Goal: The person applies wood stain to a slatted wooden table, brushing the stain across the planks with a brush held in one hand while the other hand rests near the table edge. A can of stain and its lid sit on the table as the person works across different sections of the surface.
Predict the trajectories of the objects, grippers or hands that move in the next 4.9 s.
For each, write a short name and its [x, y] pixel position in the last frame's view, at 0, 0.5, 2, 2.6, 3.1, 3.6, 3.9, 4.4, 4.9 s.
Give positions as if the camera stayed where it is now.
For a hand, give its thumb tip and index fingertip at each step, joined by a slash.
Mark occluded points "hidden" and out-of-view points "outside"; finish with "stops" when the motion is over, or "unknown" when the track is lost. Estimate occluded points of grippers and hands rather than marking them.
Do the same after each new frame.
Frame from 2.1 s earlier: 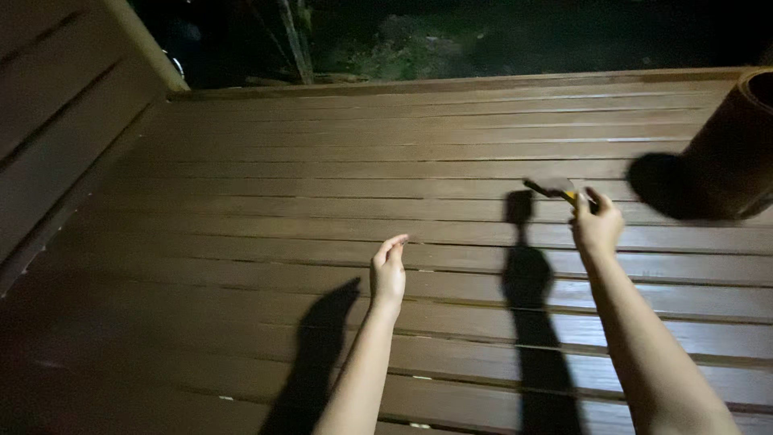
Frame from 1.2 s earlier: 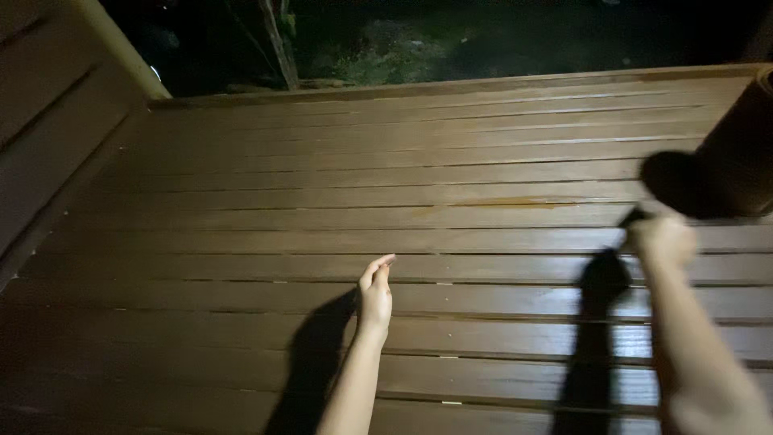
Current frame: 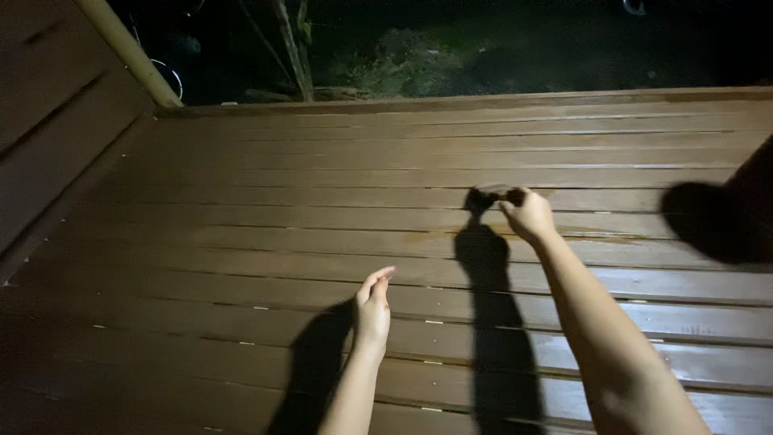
paintbrush with dark handle: [502, 196] [504, 196] [514, 200] [469, 187] [574, 183] [464, 195] [639, 207] [505, 217] [642, 233]
left hand: [381, 280]/[392, 273] [378, 282]/[390, 274] [367, 277]/[378, 269] [360, 280]/[370, 271] [363, 282]/[373, 273] [360, 283]/[371, 275] [382, 278]/[392, 271] [394, 278]/[404, 270] [381, 283]/[391, 274]
right hand: [506, 198]/[517, 191] [502, 191]/[517, 189] [517, 195]/[528, 197] [473, 170]/[487, 177] [579, 169]/[590, 168] [476, 174]/[490, 173] [658, 183]/[676, 176] [526, 206]/[536, 206] [640, 222]/[665, 221]

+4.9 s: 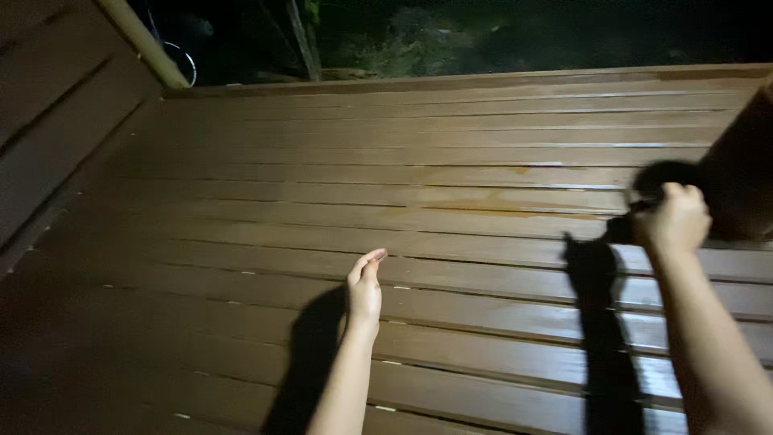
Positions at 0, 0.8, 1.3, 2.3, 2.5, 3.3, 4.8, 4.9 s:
paintbrush with dark handle: [638, 215] [381, 193] [608, 205] [706, 232] [589, 218] [686, 213] [376, 171] [417, 170]
left hand: [372, 259]/[384, 251] [307, 261]/[320, 253] [329, 252]/[342, 244] [348, 244]/[361, 237] [349, 239]/[362, 233] [335, 239]/[347, 232] [281, 250]/[295, 243] [282, 251]/[294, 243]
right hand: [637, 204]/[662, 204] [387, 192]/[394, 184] [611, 182]/[620, 183] [683, 198]/[693, 202] [594, 203]/[595, 197] [667, 175]/[687, 174] [387, 163]/[389, 151] [429, 158]/[435, 162]

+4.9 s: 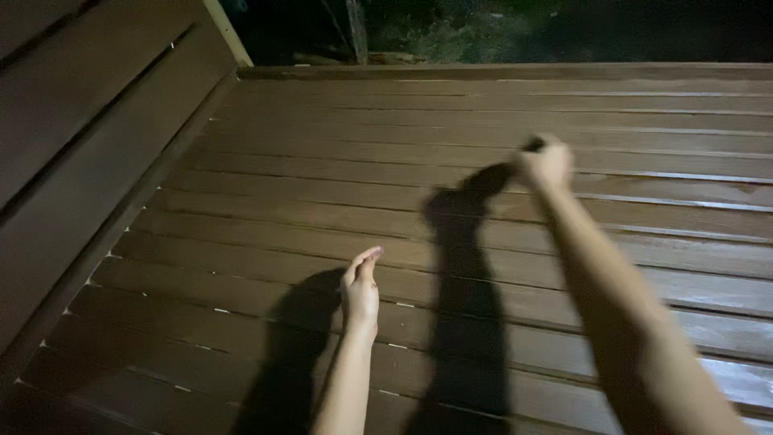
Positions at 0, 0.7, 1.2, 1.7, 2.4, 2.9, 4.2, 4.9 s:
paintbrush with dark handle: [506, 169] [496, 171] [571, 193] [525, 189] [461, 225] [688, 221] outside [662, 274]
left hand: [368, 258]/[378, 249] [374, 255]/[386, 246] [383, 253]/[395, 244] [382, 249]/[394, 242] [391, 244]/[405, 236] [443, 243]/[455, 236] [484, 253]/[494, 242] [501, 245]/[511, 237]
right hand: [522, 157]/[529, 162] [511, 146]/[513, 147] [577, 170]/[597, 179] [556, 174]/[554, 175] [469, 217]/[472, 204] [717, 205]/[724, 203] outside [686, 276]/[685, 282]

